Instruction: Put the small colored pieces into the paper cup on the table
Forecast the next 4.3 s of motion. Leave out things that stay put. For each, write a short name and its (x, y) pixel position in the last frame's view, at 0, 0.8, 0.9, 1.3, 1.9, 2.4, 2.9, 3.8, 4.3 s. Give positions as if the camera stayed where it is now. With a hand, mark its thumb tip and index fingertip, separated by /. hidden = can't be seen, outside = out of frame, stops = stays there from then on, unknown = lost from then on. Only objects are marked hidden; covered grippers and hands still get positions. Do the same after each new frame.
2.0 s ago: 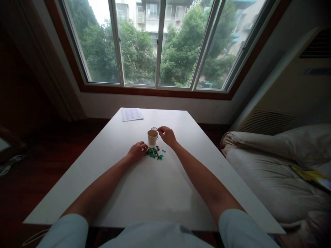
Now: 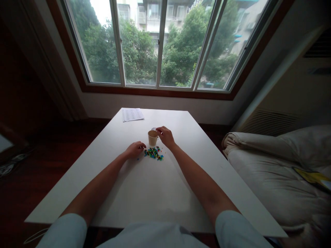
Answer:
right hand: (159, 131)/(156, 131) (168, 141)/(165, 140) stops

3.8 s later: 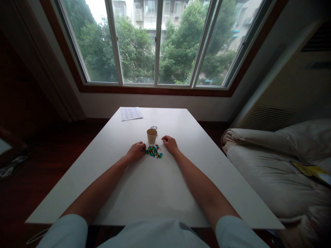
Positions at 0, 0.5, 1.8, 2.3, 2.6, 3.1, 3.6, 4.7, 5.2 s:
small blue piece: hidden hidden (141, 153) (141, 153) (141, 153) (141, 152) (144, 149) (150, 136) (154, 132)
small dark colored piece: (145, 149) (145, 150) (148, 132) hidden hidden hidden hidden hidden hidden
left hand: (143, 151)/(145, 151) (143, 152)/(146, 151) (147, 134)/(148, 133) (146, 133)/(148, 133) (145, 134)/(145, 135) (140, 154)/(141, 149) (140, 153)/(144, 152) (149, 139)/(150, 140) (151, 133)/(152, 134)
right hand: (165, 140)/(162, 140) (165, 141)/(162, 140) (164, 141)/(162, 141) (163, 142)/(161, 142) (163, 145)/(159, 144) (160, 150)/(157, 145) (161, 146)/(159, 146) stops

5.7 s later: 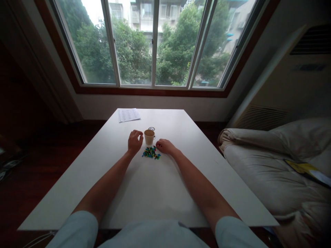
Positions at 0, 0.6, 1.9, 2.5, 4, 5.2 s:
left hand: (141, 136)/(143, 136) (140, 138)/(141, 137) (139, 139)/(141, 139) (140, 141)/(142, 141) (143, 143)/(144, 143) (143, 143)/(144, 143)
right hand: (158, 147)/(157, 147) (160, 149)/(157, 148) (160, 147)/(159, 148) (160, 140)/(158, 141) (160, 150)/(161, 148) (158, 152)/(158, 152)

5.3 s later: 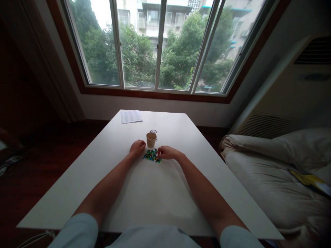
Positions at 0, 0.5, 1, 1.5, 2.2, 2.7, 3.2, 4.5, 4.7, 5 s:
right hand: (159, 158)/(159, 156) (160, 157)/(158, 155) (163, 157)/(161, 153) (164, 154)/(160, 152) (162, 154)/(160, 152) (163, 159)/(163, 155) (166, 155)/(163, 155) (166, 156)/(164, 156) (166, 155)/(164, 156) (164, 154)/(162, 154)

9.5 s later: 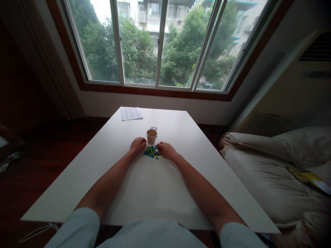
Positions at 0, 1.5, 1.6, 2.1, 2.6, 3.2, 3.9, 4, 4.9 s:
pinch of small colored pieces: (158, 147) (159, 145) (158, 144) (157, 138) (149, 131) hidden hidden hidden hidden
right hand: (159, 149)/(159, 150) (161, 148)/(159, 148) (161, 147)/(159, 147) (159, 139)/(157, 139) (151, 131)/(150, 132) (151, 132)/(150, 134) (165, 141)/(163, 141) (164, 143)/(162, 143) (162, 146)/(158, 146)

